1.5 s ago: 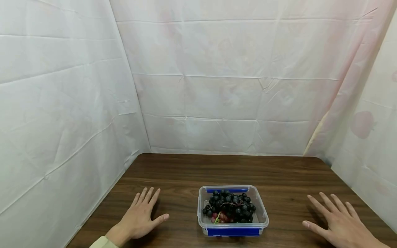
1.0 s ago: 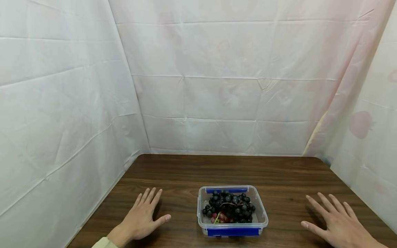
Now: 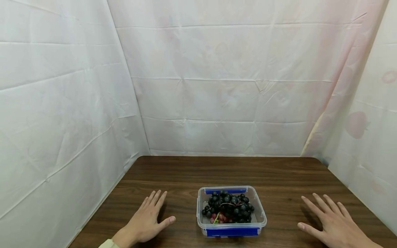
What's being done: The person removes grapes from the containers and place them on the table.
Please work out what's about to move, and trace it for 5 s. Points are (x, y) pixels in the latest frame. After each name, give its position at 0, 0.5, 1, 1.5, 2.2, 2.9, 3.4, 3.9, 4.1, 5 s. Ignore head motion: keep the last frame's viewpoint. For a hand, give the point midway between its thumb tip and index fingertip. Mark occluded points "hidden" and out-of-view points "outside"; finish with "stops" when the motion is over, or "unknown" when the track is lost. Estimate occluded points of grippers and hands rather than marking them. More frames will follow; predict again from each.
right hand: (303, 211) (302, 213) (299, 212) (296, 213) (293, 213) (291, 213) (288, 213) (286, 213) stops

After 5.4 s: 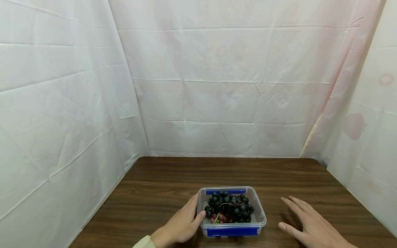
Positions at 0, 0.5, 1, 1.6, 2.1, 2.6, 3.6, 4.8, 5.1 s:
right hand: (281, 212) (277, 210) (269, 207) (257, 206) (248, 204) (240, 204) (230, 204) (221, 205) (222, 207)

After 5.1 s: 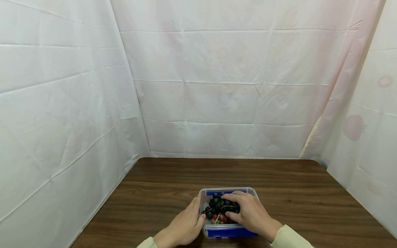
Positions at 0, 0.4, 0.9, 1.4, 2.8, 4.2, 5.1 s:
large bunch of black grapes: (224, 205) (224, 204) (225, 202) (229, 199) (246, 178) (271, 168) (276, 184)
right hand: (223, 207) (224, 206) (225, 202) (229, 198) (251, 174) (278, 163) (282, 178)

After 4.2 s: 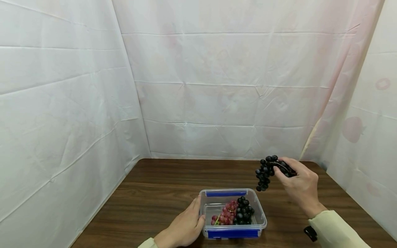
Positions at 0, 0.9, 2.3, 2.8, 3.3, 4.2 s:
large bunch of black grapes: (271, 169) (277, 184) (279, 192) (284, 193) stops
right hand: (278, 164) (282, 179) (294, 199) (293, 195) (293, 191) (280, 186)

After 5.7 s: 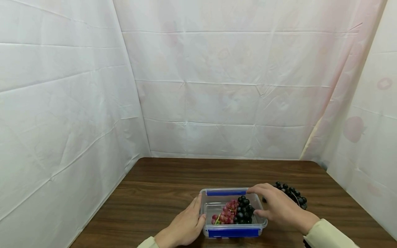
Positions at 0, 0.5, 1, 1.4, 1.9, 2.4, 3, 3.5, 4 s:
right hand: (250, 204) (246, 209) (243, 213) (243, 214) (242, 215) (242, 217) (241, 219) stops

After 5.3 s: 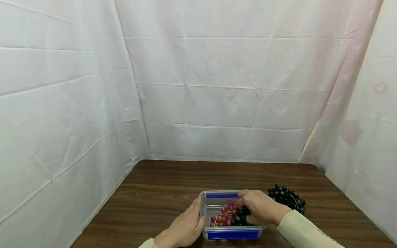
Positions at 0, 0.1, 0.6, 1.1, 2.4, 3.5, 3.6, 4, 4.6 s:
small bunch of black grapes: (241, 216) (241, 215) (240, 210) (240, 201) (257, 180) (279, 174) (281, 174) (288, 175) (298, 177)
right hand: (242, 217) (242, 216) (241, 209) (243, 201) (263, 181) (286, 176) (288, 176) (296, 177) (306, 179)

